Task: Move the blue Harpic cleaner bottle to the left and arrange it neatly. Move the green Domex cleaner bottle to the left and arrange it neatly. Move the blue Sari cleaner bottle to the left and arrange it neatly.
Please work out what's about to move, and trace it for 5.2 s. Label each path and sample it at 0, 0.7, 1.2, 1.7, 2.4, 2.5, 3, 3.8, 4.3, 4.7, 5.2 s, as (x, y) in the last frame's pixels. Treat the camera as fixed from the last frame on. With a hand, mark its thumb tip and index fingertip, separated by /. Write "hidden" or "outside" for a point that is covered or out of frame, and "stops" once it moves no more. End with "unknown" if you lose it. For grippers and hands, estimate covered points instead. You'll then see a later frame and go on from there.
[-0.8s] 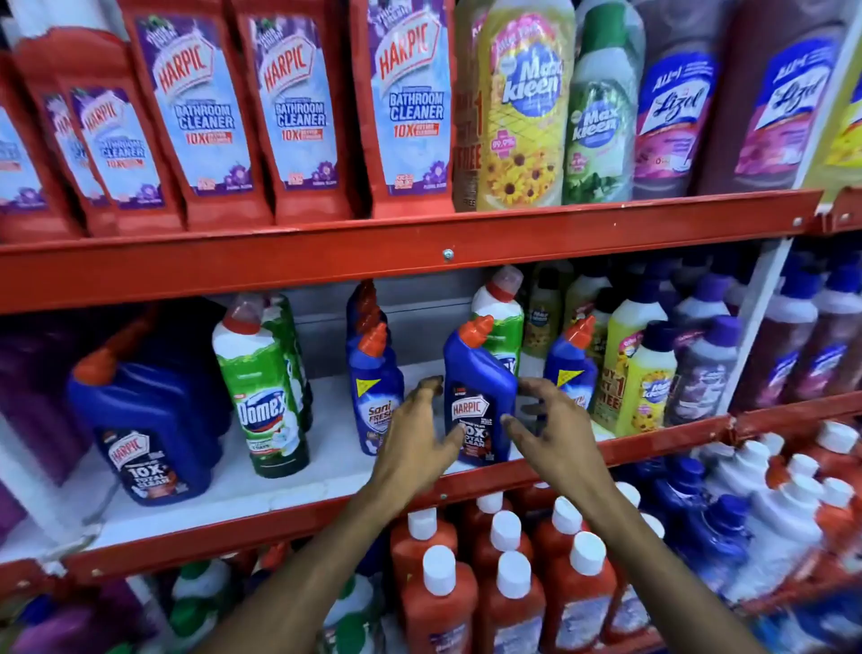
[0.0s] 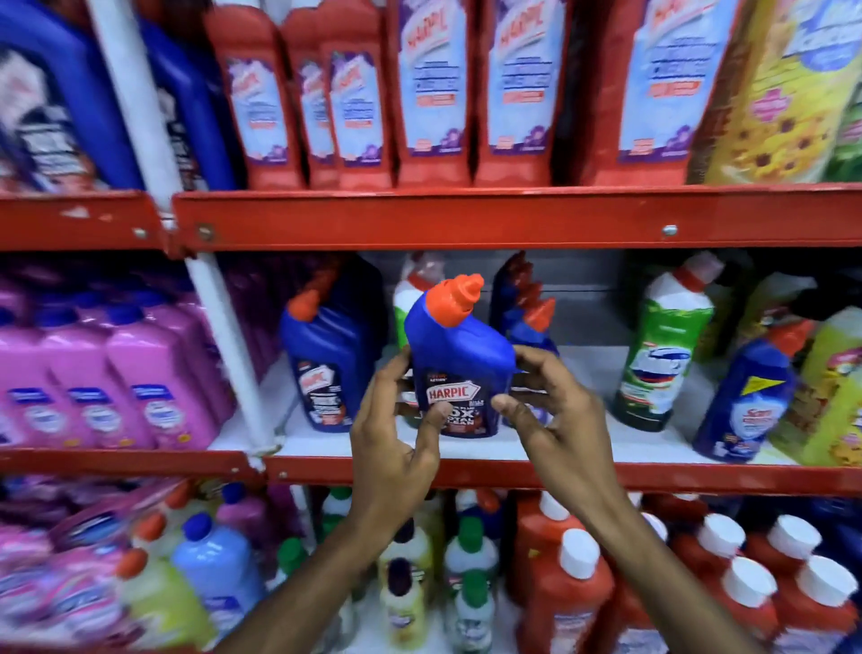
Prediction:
blue Harpic cleaner bottle: (458, 367) (311, 387) stops
green Domex cleaner bottle: (663, 347) (663, 347) (663, 347) (663, 347) (651, 352) (651, 358) (493, 343) (417, 368) stops
blue Sani Fresh cleaner bottle: (752, 395) (752, 395) (752, 395) (752, 395) (752, 395) (752, 395) (752, 395) (752, 395) (752, 395) (738, 392) (683, 376)
left hand: (441, 401)/(407, 347) (290, 417)/(269, 370) (399, 430)/(374, 354) (608, 434)/(615, 362) (622, 396)/(618, 364) (628, 402)/(624, 368) (471, 393)/(457, 356) (402, 410)/(396, 375) (631, 432)/(643, 355) (734, 434)/(717, 365) (676, 411)/(673, 364)
right hand: (497, 398)/(502, 349) (334, 410)/(337, 376) (456, 419)/(476, 347) (650, 417)/(695, 357) (666, 399)/(675, 371) (672, 410)/(677, 372) (517, 394)/(526, 353) (470, 416)/(483, 364) (686, 440)/(720, 368) (762, 442)/(795, 391) (701, 418)/(711, 383)

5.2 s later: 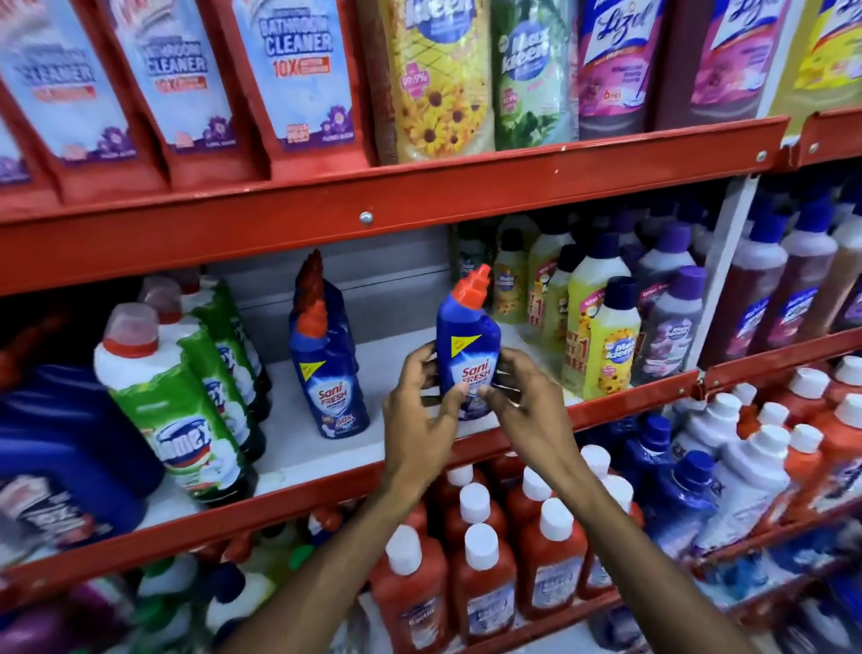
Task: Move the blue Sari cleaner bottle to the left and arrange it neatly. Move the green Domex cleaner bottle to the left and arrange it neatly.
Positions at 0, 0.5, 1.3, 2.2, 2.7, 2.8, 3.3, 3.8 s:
green Domex cleaner bottle: (172, 414) (172, 414) (172, 414) (172, 414) (175, 414) (175, 414) (193, 406) (176, 414)
blue Sani Fresh cleaner bottle: (469, 349) (331, 400) stops
left hand: (460, 386)/(444, 343) (323, 435)/(297, 402) (303, 414)/(329, 400) (170, 483)/(175, 464) (125, 441)/(197, 424) (125, 442)/(199, 423) (144, 437)/(209, 413) outside
right hand: (481, 388)/(487, 351) (348, 437)/(348, 400) (357, 386)/(328, 398) (294, 424)/(274, 435) (215, 424)/(211, 431) (226, 422)/(205, 437) (246, 420)/(211, 432) (119, 488)/(99, 473)

